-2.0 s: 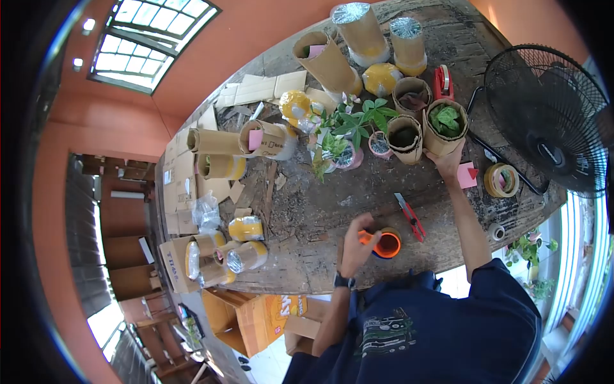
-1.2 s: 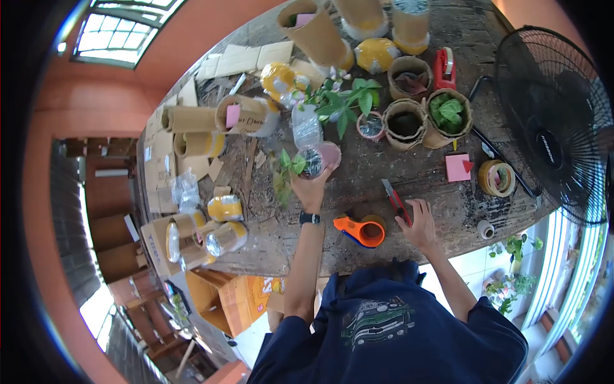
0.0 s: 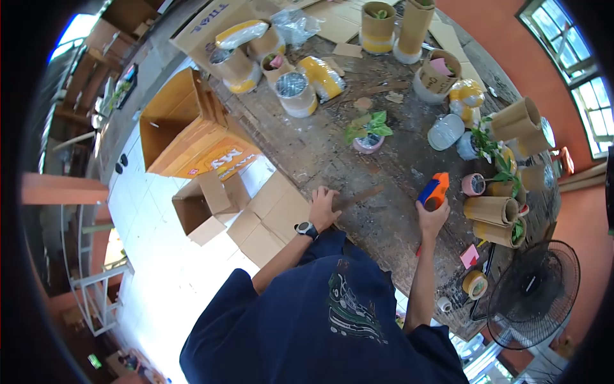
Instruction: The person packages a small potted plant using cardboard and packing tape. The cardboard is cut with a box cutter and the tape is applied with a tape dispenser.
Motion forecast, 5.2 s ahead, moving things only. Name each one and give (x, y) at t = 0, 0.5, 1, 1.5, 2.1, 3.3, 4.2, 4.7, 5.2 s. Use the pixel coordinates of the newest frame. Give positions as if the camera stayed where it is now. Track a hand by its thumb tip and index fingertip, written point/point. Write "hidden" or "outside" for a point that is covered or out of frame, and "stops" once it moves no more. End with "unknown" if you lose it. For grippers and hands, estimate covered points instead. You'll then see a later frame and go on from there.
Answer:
red box cutter: (419, 251) (419, 251) (419, 251) (419, 251) (419, 251) (419, 251) (431, 235) (428, 240) (434, 252)
thin brown wooden strip: (359, 198) (355, 198) (346, 238) (351, 288) (353, 322) (373, 301) hidden hidden hidden
left hand: (340, 212)/(337, 194) (329, 212)/(327, 204) (323, 209)/(328, 202) (341, 294)/(352, 291) (342, 322)/(350, 320) (282, 265)/(277, 261) (316, 281)/(322, 273) outside outside
right hand: (420, 203)/(446, 196) (405, 218)/(432, 211) (390, 273)/(411, 270) (375, 301)/(384, 294) (372, 335)/(374, 334) (367, 305)/(378, 308) (420, 247)/(429, 245) (425, 253)/(430, 251) (432, 266)/(435, 262)

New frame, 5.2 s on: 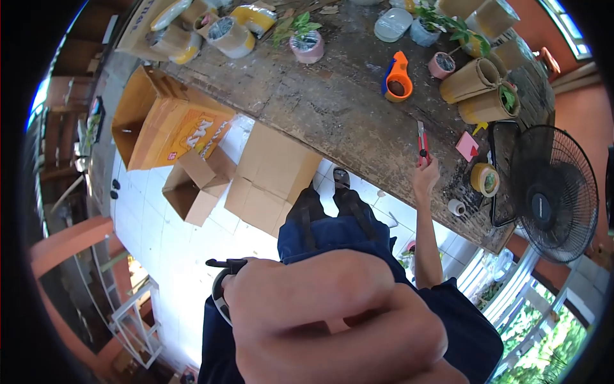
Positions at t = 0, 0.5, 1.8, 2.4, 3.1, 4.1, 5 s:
red box cutter: (423, 147) (425, 137) (424, 159) (424, 153) (414, 155) (411, 150) (411, 150)
left hand: (339, 300)/(345, 355) (280, 295)/(262, 331) (280, 255)/(287, 249) (282, 247)/(280, 251) (286, 275)/(286, 278) (272, 260)/(276, 261) (277, 260)/(282, 263)
right hand: (425, 159)/(427, 155) (423, 156)/(429, 148) (427, 165)/(424, 158) (424, 162)/(421, 156) (413, 160)/(421, 157) (326, 54)/(362, 29) (429, 61)/(458, 62)

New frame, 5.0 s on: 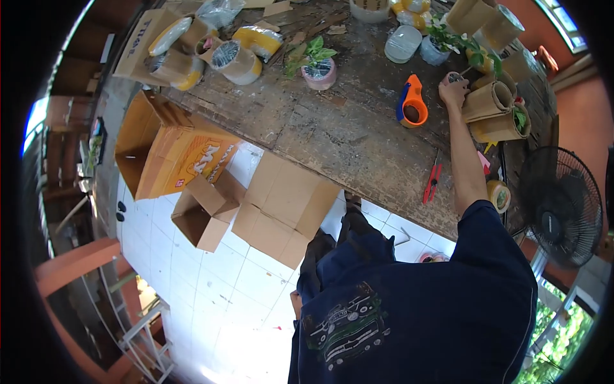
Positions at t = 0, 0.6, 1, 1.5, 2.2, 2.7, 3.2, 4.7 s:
red box cutter: (432, 180) (432, 180) (427, 188) (372, 201) (325, 250) (320, 232) (332, 176) (294, 177)
left hand: (299, 289)/(303, 292) (304, 292)/(310, 295) (307, 291)/(311, 289) (296, 320)/(302, 315) (281, 256)/(281, 254) (293, 258)/(292, 257) (296, 224)/(284, 217) (298, 185)/(286, 169)
right hand: (441, 81)/(469, 81) (429, 132)/(449, 122) (428, 180)/(438, 177) (381, 192)/(391, 177) (337, 253)/(342, 248) (327, 238)/(332, 232) (340, 180)/(343, 175) (307, 178)/(301, 171)

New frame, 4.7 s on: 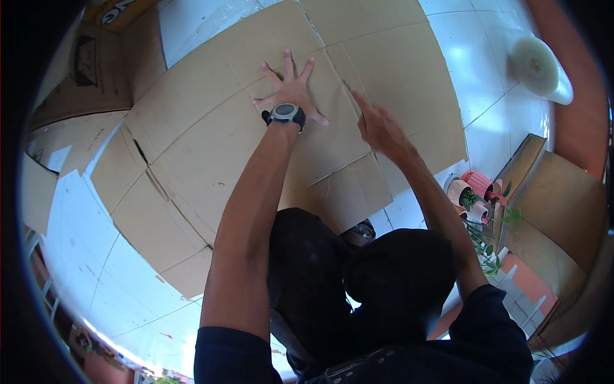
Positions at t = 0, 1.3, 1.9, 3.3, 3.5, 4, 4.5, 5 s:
red box cutter: (353, 96) (436, 32) (513, 49) (589, 107) (442, 203) (432, 204) (425, 190) (452, 181)
large flattened cardboard sheet: (278, 139) (312, 138) (323, 157) (288, 285) (253, 252) (276, 272) (297, 263) (287, 287)
left hand: (324, 122)/(313, 60) (337, 103)/(324, 66) (334, 103)/(322, 67) unknown
right hand: (364, 120)/(358, 93) (418, 46)/(433, 50) (470, 50)/(486, 59) (561, 106)/(549, 105) (425, 238)/(450, 177) (411, 242)/(444, 171) (414, 253)/(447, 177) (453, 248)/(475, 166)

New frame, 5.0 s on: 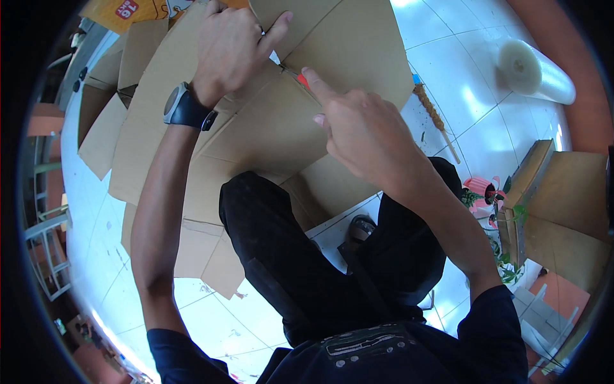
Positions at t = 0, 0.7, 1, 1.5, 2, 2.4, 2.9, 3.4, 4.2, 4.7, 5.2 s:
red box cutter: (302, 80) (279, 74) (300, 90) (304, 93) (312, 103) (313, 108) (299, 102) (486, 286) (454, 199) (425, 147) (289, 154)
large flattened cardboard sheet: (259, 130) (244, 134) (237, 132) (250, 128) (252, 126) (242, 127) (245, 121) (201, 167) (202, 172) (190, 172) (196, 156)
left hand: (288, 20)/(263, 31) (282, 29)/(244, 47) (267, 21)/(226, 48) (286, 21)/(242, 47) (272, 16)/(232, 38) (247, 14)/(207, 42) (260, 14)/(230, 27) (212, 41)/(197, 53) (218, 44)/(207, 58) (178, 56)/(171, 57) (135, 74)/(136, 81)
right hand: (338, 121)/(322, 79) (311, 110)/(297, 81) (325, 122)/(310, 87) (333, 128)/(317, 94) (338, 133)/(321, 100) (342, 135)/(323, 104) (328, 135)/(312, 103) (501, 271)/(509, 247) unknown

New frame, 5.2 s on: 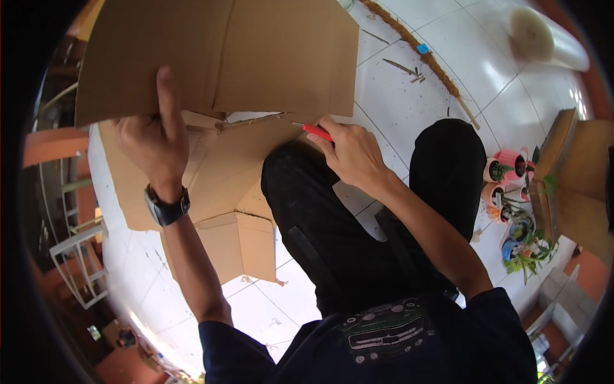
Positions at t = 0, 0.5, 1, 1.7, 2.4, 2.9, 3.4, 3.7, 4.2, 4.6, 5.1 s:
red box cutter: (317, 132) (313, 126) (330, 127) (309, 124) (330, 125) (324, 124) (329, 121) (332, 115) (334, 123) (346, 103) (346, 98)
large flattened cardboard sheet: (230, 134) (238, 106) (243, 93) (249, 96) (242, 94) (232, 104) (241, 100) (264, 102) (249, 100) (257, 103) (266, 103)
left hand: (169, 70)/(169, 77) (175, 68)/(176, 79) (180, 59)/(179, 67) (183, 67)/(179, 64) (165, 74)/(160, 68) (151, 83)/(145, 78) (172, 83)/(169, 84) (209, 88)/(200, 88) (153, 56)/(179, 68) (183, 18)/(197, 22) (217, 14)/(240, 28)
right hand: (313, 136)/(324, 134) (322, 131)/(332, 128) (347, 140)/(348, 134) (329, 137)/(330, 131) (341, 134)/(341, 130) (340, 137)/(340, 126) (344, 133)/(343, 123) (346, 126)/(345, 120) (330, 125)/(333, 120) (320, 116)/(344, 116) (322, 105)/(342, 111)

